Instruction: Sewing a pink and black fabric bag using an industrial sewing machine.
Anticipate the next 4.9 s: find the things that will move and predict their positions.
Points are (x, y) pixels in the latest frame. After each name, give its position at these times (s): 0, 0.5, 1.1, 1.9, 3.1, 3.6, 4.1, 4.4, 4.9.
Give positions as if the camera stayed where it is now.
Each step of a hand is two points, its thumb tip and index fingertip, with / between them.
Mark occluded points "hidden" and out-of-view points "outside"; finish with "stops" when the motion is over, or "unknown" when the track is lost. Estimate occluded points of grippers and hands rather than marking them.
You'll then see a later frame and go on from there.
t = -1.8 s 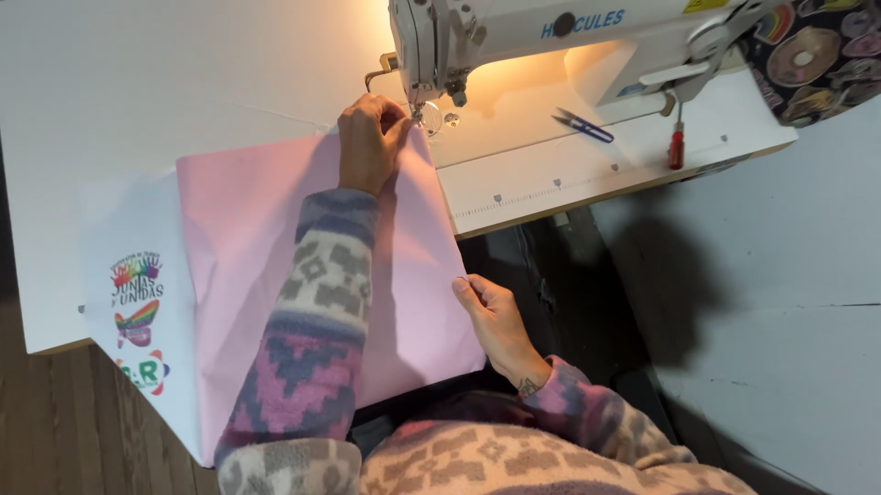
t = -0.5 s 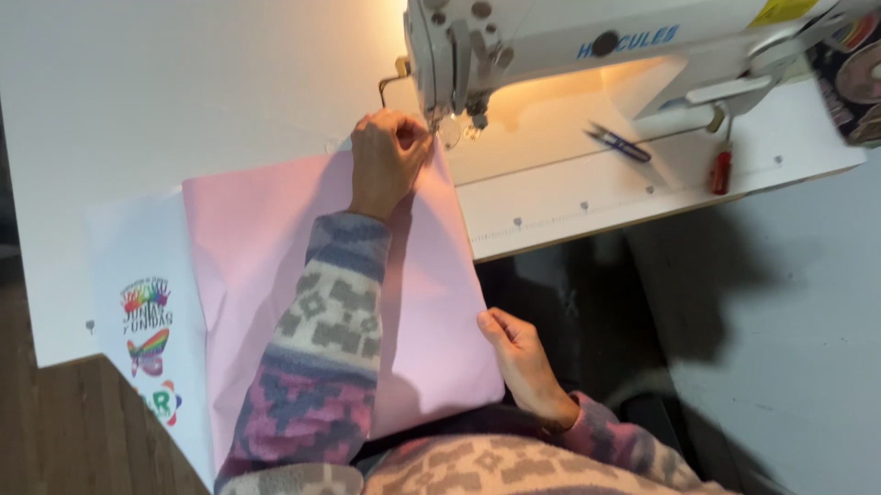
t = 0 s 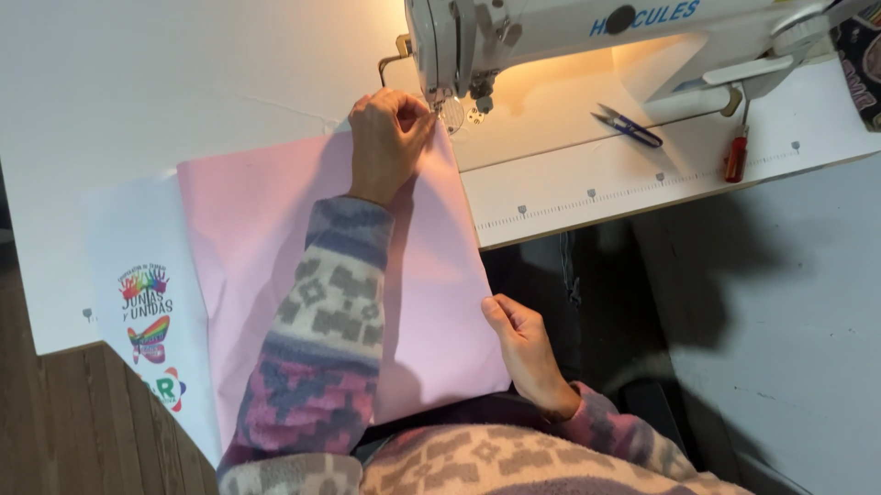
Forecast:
pink and black fabric bag with white logo panel: (311, 283) (307, 287) (304, 291) (298, 286) (303, 268) (297, 268) (293, 263) (294, 249) (307, 248)
left hand: (433, 117)/(420, 123) (431, 115)/(419, 116) (427, 118)/(420, 120) (430, 117)/(422, 118) (421, 95)/(411, 94) (413, 109)/(408, 89) (443, 198)/(447, 158) (440, 196)/(449, 160) (433, 203)/(454, 181)
right hand: (488, 305)/(477, 324) (488, 314)/(474, 330) (484, 329)/(465, 344) (481, 331)/(459, 346) (495, 316)/(479, 341) (491, 316)/(473, 337) (489, 320)/(477, 347) (483, 330)/(458, 331) (479, 334)/(474, 363)

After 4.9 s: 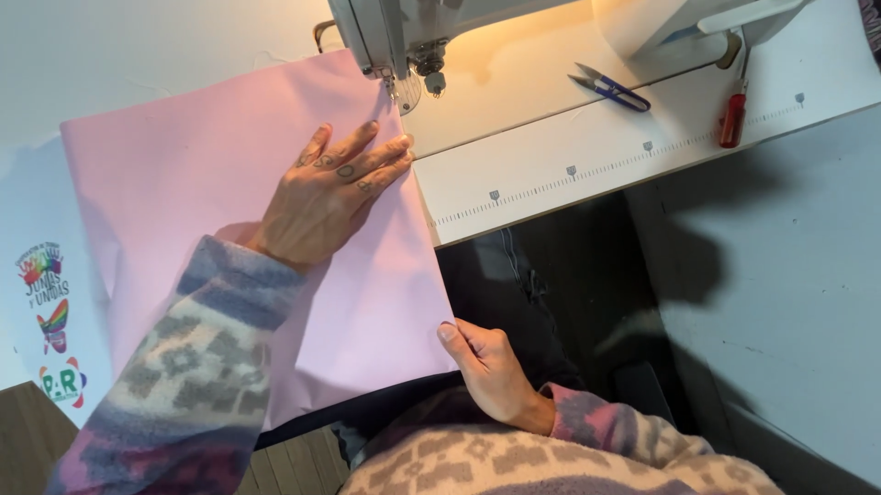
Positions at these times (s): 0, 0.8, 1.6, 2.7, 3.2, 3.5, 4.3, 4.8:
pink and black fabric bag with white logo panel: (234, 247) (238, 242) (235, 241) (209, 259) (213, 243) (214, 233) (212, 216) (209, 201)
left hand: (382, 185)/(403, 159) (382, 189)/(408, 168) (378, 215)/(413, 185) (366, 223)/(396, 196) (363, 199)/(393, 174) (363, 186)/(393, 160) (351, 165)/(385, 139) (355, 157)/(382, 138)
right hand: (444, 328)/(441, 357) (426, 231)/(433, 265) (419, 237)/(418, 250) (425, 252)/(406, 230) (420, 239)/(407, 209) (420, 226)/(407, 194) (414, 206)/(400, 173) (408, 207)/(392, 173)

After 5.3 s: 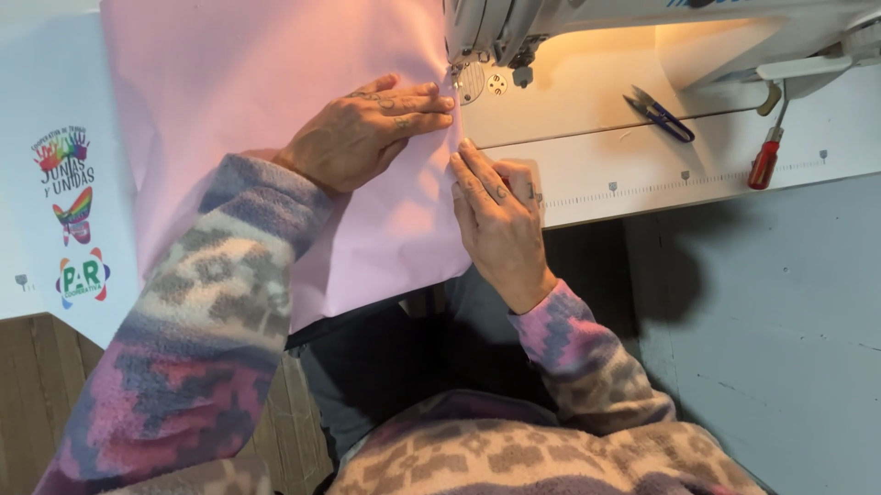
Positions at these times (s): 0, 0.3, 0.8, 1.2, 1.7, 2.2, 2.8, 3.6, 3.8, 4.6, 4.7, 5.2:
pink and black fabric bag with white logo panel: (262, 148) (261, 146) (261, 145) (265, 140) (247, 105) (265, 100) (279, 105) (279, 122) (278, 110) (272, 109) stops
left hand: (415, 135)/(448, 120) (411, 130)/(447, 113) (407, 116)/(446, 99) (407, 98)/(443, 79) (418, 67)/(443, 56) (448, 179)/(467, 120) (451, 156)/(469, 114) (441, 161)/(460, 111) (444, 160)/(460, 111) (443, 150)/(459, 107) (443, 150)/(460, 105) (442, 141)/(463, 97)
right hand: (461, 195)/(455, 158) (461, 188)/(456, 153) (462, 175)/(455, 138) (462, 162)/(456, 127) (449, 161)/(451, 123) (464, 217)/(465, 190) (468, 229)/(468, 199) (474, 221)/(473, 199) (473, 219)/(473, 201) (473, 215)/(472, 195) stops

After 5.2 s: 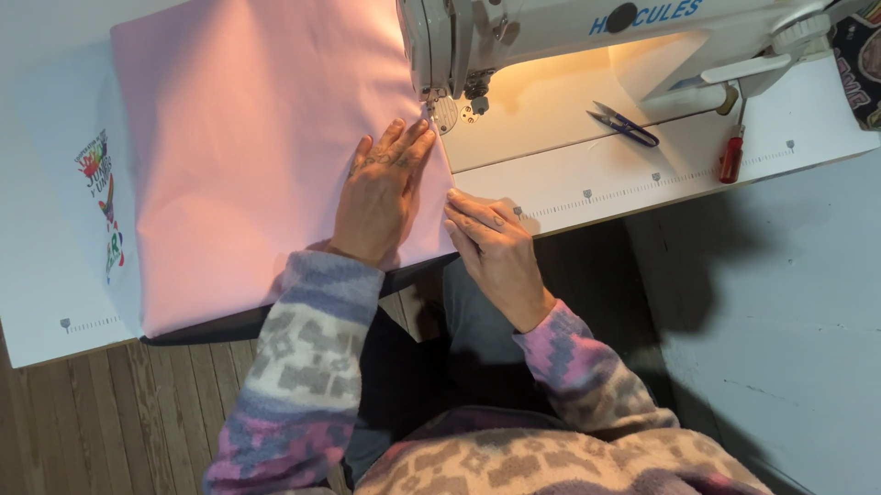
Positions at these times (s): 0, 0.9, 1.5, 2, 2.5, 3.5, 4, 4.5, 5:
pink and black fabric bag with white logo panel: (268, 155) (267, 155) (264, 140) (265, 133) (258, 136) (267, 146) (275, 147) (262, 145) (263, 141)
left hand: (417, 168)/(430, 130) (413, 164)/(428, 123) (406, 146)/(422, 110) (404, 140)/(422, 107) (415, 201)/(419, 162) (456, 241)/(439, 218) (449, 224)/(441, 220) (425, 217)/(422, 213) (410, 240)/(406, 222)
right hand: (451, 224)/(446, 205) (450, 220)/(445, 199) (447, 212)/(442, 191) (446, 212)/(442, 192) (447, 217)/(445, 195) (483, 218)/(485, 202) (483, 219)/(485, 204) (456, 183)/(451, 187) (440, 167)/(438, 181)

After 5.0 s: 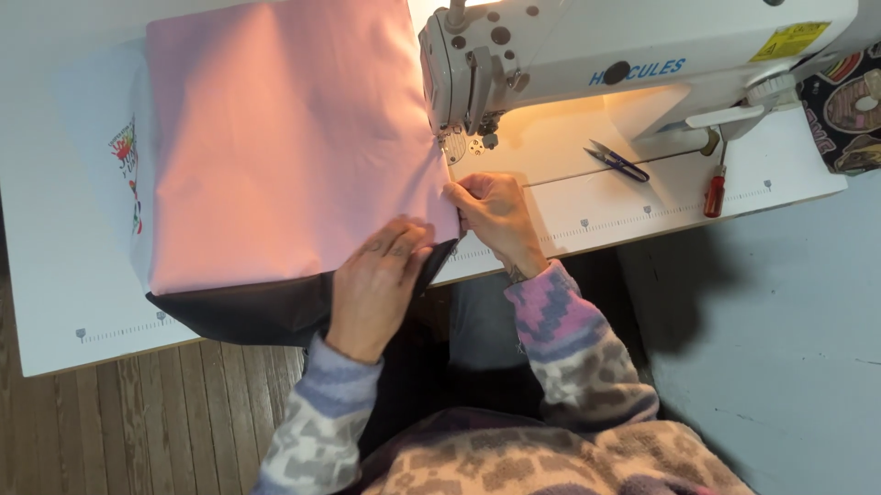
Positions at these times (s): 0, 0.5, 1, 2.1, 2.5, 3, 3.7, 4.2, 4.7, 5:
left hand: (420, 251)/(416, 234) (335, 255)/(319, 240) (418, 180)/(433, 143) (393, 208)/(408, 160) (425, 236)/(425, 200) (435, 225)/(446, 190) (457, 190)/(426, 200) (434, 194)/(428, 199) (441, 199)/(435, 194) (441, 203)/(448, 170)
right hand: (448, 185)/(445, 198) (446, 185)/(449, 197) (449, 189)/(451, 199) (446, 202)/(456, 202) (444, 220)/(451, 199) (458, 229)/(462, 208) (458, 220)/(457, 202) (462, 193)/(465, 169) (466, 210)/(454, 185) (469, 213)/(449, 184)

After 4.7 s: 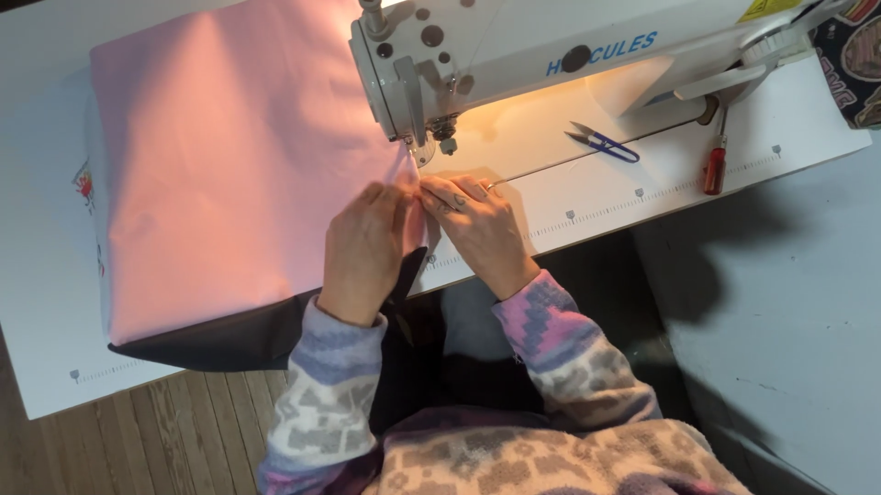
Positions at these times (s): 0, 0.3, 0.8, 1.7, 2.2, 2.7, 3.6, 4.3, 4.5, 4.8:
pink and black fabric bag with white logo panel: (245, 176) (239, 175) (241, 185) (236, 185) (235, 178) (225, 155) (214, 133) (222, 141) (220, 137) (217, 129)
left hand: (410, 208)/(403, 203) (410, 212)/(415, 176) (405, 213)/(398, 180) (397, 221)/(397, 180) (398, 218)/(395, 173) (390, 202)/(388, 154) (378, 172)/(377, 131) (376, 158)/(372, 123) (373, 155)/(370, 115) (372, 152)/(374, 117)
right hand: (440, 216)/(424, 190) (443, 219)/(418, 190) (444, 245)/(425, 232) (442, 247)/(420, 234) (442, 244)/(419, 228) (433, 236)/(409, 219) (420, 217)/(395, 191) (432, 211)/(417, 192) (448, 203)/(437, 184) (455, 202)/(447, 186)

